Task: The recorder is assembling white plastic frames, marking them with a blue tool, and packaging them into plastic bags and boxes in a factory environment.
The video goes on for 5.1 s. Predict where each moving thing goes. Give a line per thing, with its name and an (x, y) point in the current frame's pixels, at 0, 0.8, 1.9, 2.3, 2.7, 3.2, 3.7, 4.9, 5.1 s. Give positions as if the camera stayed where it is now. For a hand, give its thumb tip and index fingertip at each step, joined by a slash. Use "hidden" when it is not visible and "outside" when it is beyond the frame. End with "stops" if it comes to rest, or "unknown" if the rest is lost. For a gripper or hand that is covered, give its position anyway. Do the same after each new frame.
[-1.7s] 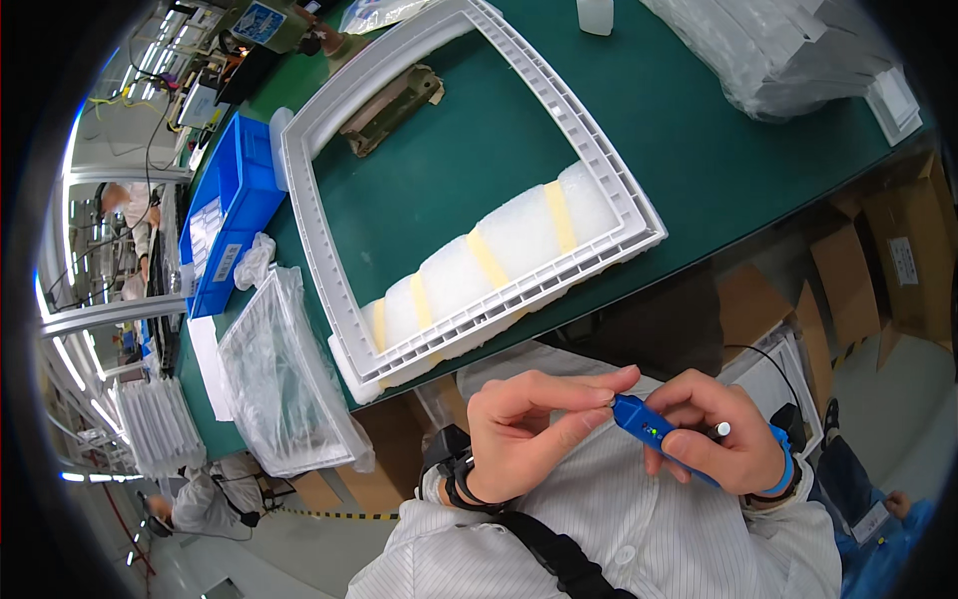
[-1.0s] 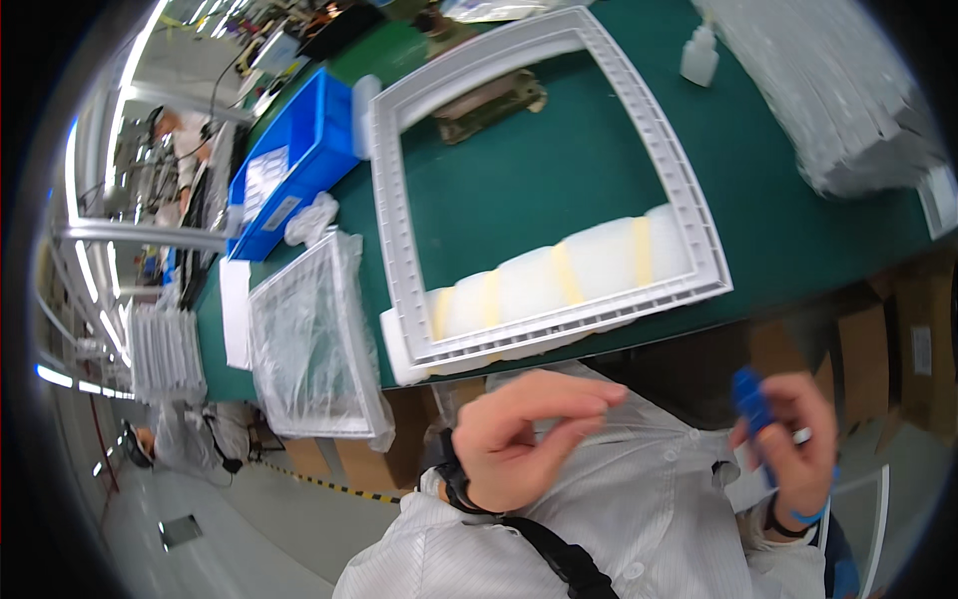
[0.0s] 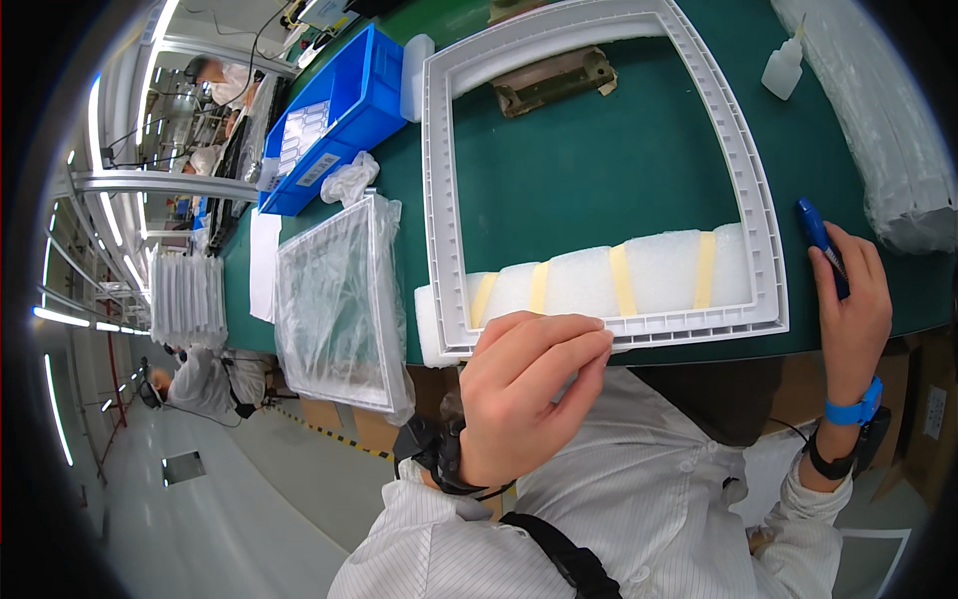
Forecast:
blue pen-shaped tool: (823, 247) (785, 427) (854, 305) (846, 272) stops
silver rod of stacked magnets: (832, 262) (808, 432) (869, 320) (867, 283) (733, 448) (689, 473) hidden hidden hidden
left hand: (589, 355)/(601, 340) (651, 480)/(687, 435) (691, 459)/(727, 432) (690, 452)/(723, 435) (688, 451)/(721, 439) (662, 479)/(671, 472) (650, 493)/(652, 490) (720, 104)/(705, 102) (720, 111)/(704, 108)
right hand: (826, 251)/(834, 228) (780, 450)/(787, 393) (855, 310)/(862, 292) (858, 297)/(860, 270) (720, 456)/(724, 439) (690, 481)/(697, 472) (684, 509)/(681, 501) (689, 394)/(689, 387) (690, 393)/(690, 386)

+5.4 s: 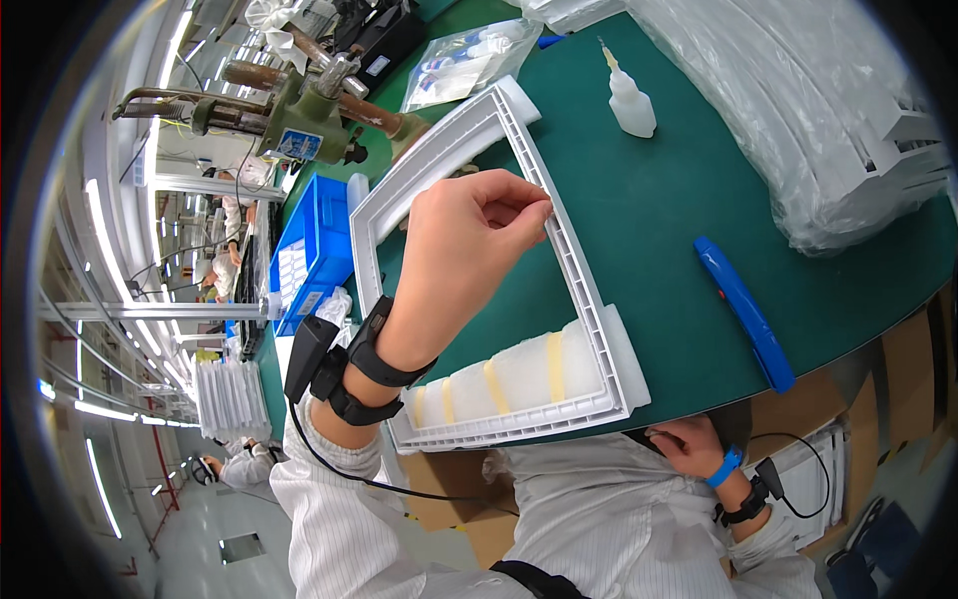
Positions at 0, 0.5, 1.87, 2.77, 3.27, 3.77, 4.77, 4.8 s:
silver rod of stacked magnets: hidden hidden hidden hidden hidden hidden (725, 450) (753, 448)
left hand: (547, 208)/(541, 206) (550, 204)/(546, 203) (492, 204)/(495, 198) (538, 200)/(537, 198) (540, 203)/(550, 193) (542, 218)/(553, 207) (576, 193)/(577, 198) (577, 191)/(579, 196)
right hand: (653, 438)/(652, 431) (653, 438)/(653, 429) (629, 437)/(629, 428) (641, 439)/(641, 429) (649, 436)/(649, 430) (649, 437)/(649, 431) (712, 439)/(706, 429) (734, 429)/(729, 417)

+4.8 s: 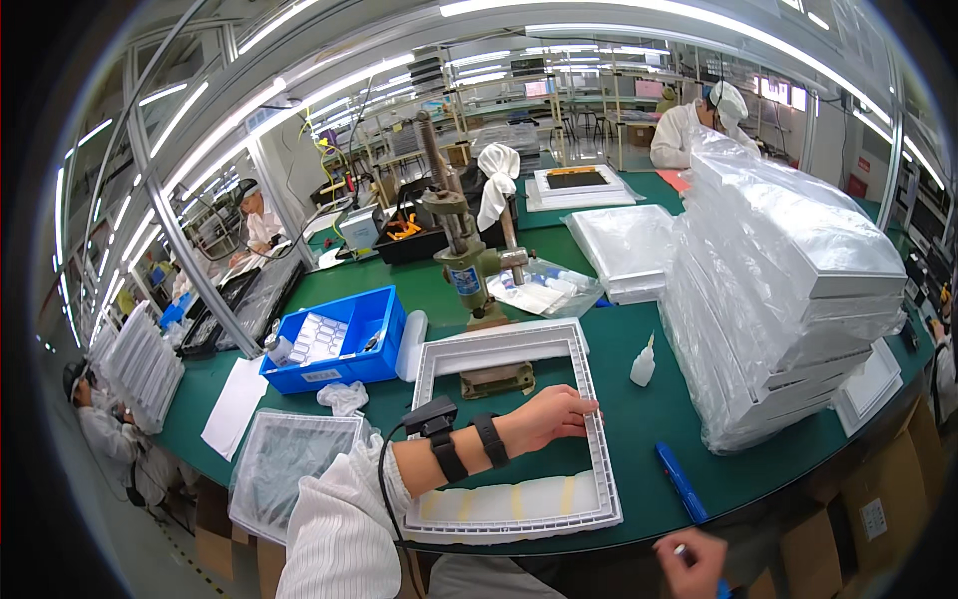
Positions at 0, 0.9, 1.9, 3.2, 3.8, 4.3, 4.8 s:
blue pen-shaped tool: (683, 481) (647, 414) (657, 416) stops
silver rod of stacked magnets: (683, 553) (641, 412) (625, 434) hidden (562, 484) (653, 444) (674, 459)
left hand: (596, 400)/(591, 405) (592, 399)/(595, 405) (581, 437)/(596, 420) (558, 496)/(583, 479) (548, 481)/(563, 463) (477, 339)/(479, 336) (492, 331)/(490, 327)
right hand: (669, 542)/(665, 536) (646, 421)/(643, 405) (633, 439)/(629, 431) (578, 498)/(581, 486) (563, 486)/(567, 476) (655, 445)/(651, 440) (675, 460)/(671, 457)

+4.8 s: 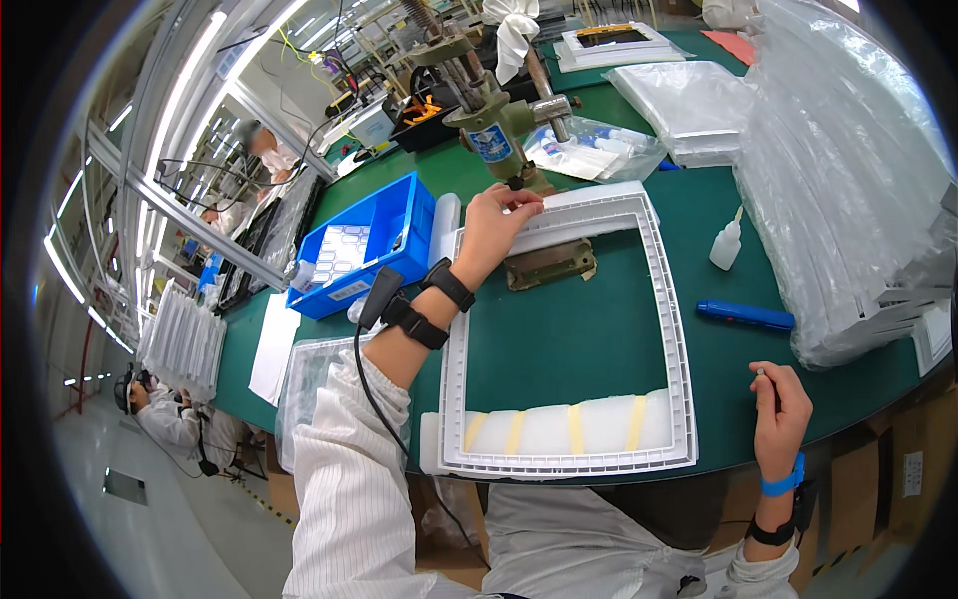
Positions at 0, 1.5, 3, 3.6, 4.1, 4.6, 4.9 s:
silver rod of stacked magnets: (760, 373) (676, 449) (630, 430) (764, 369) (769, 373) (765, 369) (751, 344)
left hand: (538, 207)/(535, 203) (626, 474)/(672, 445) (513, 380)/(528, 364) (446, 331)/(446, 328) (448, 340)/(450, 329) (453, 328)/(473, 329) (459, 325)/(476, 328)
right hand: (762, 375)/(757, 370) (672, 464)/(673, 450) (606, 453)/(599, 434) (762, 374)/(755, 362) (768, 378)/(760, 364) (762, 375)/(754, 362) (762, 348)/(755, 319)

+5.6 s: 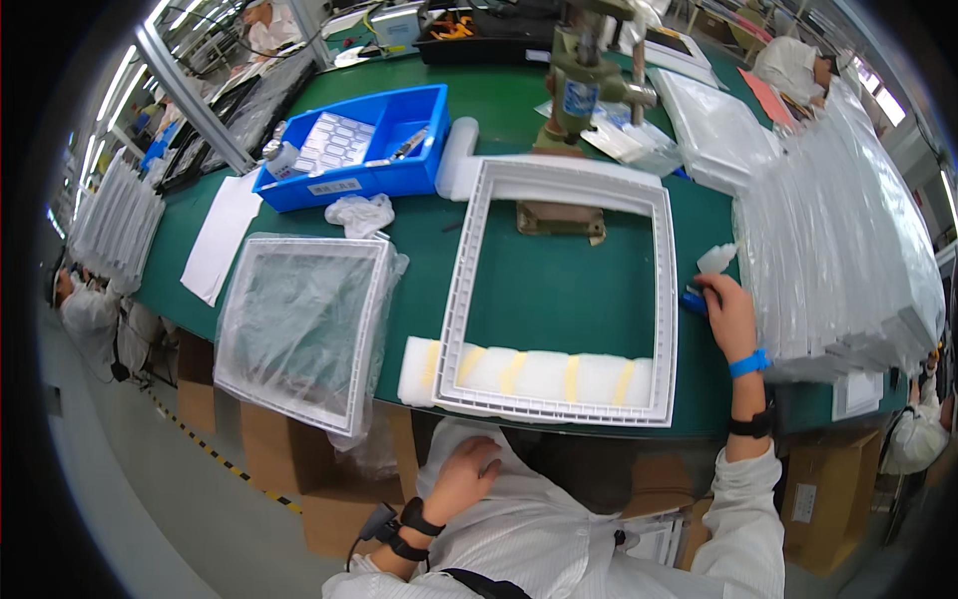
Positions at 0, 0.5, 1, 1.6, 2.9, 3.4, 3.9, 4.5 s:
blue pen-shaped tool: (704, 305) (708, 302) (732, 268) (522, 264) (594, 299) (580, 331) (574, 283) (611, 281)
silver rod of stacked magnets: (693, 289) (700, 304) (708, 322) stops
left hand: (502, 470)/(506, 457) (483, 440)/(480, 408) (491, 437)/(488, 409) (501, 427)/(491, 403) (492, 427)/(473, 402) (479, 423)/(464, 405) stops
right hand: (708, 290)/(700, 280) (718, 301)/(717, 290) (737, 287)/(743, 259) (521, 275)/(509, 257) (591, 325)/(579, 321) (587, 358)/(581, 359) (564, 303)/(571, 279) (642, 281)/(628, 286)

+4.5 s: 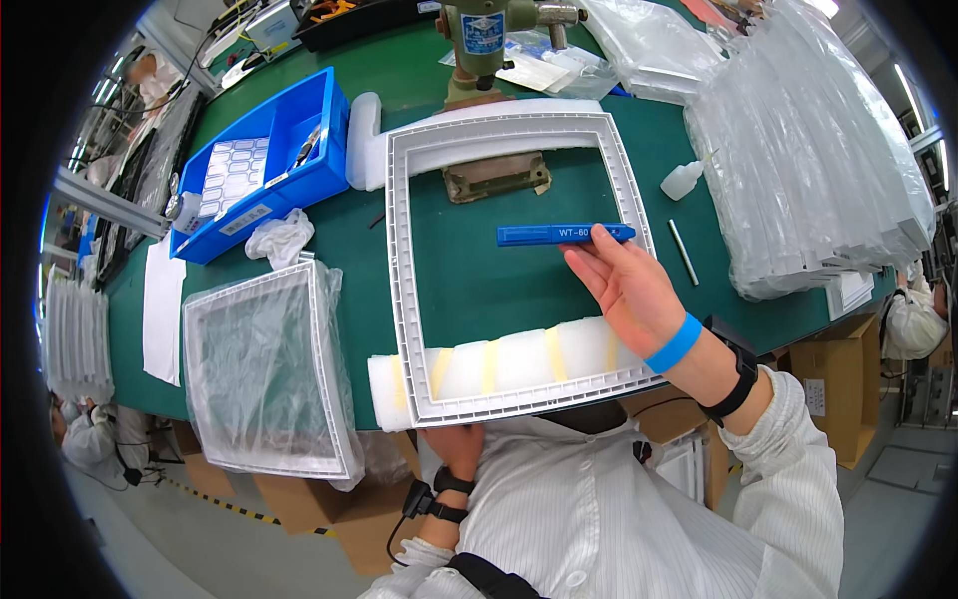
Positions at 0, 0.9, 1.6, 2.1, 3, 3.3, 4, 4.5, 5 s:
blue pen-shaped tool: (566, 235) (505, 256) stops
small dark punch pin: (376, 222) (376, 222) (384, 218) (391, 215) (345, 157) (459, 110) (487, 114) stops
left hand: (475, 409)/(450, 391) (429, 427)/(432, 421) (372, 231)/(370, 218) (404, 217)/(402, 209) (354, 160)/(347, 147) (455, 118)/(449, 111) (481, 116)/(475, 108) (466, 115)/(465, 108) (477, 122)/(471, 112)
right hand: (602, 227)/(586, 234) (505, 217)/(511, 210) outside outside outside outside outside stops

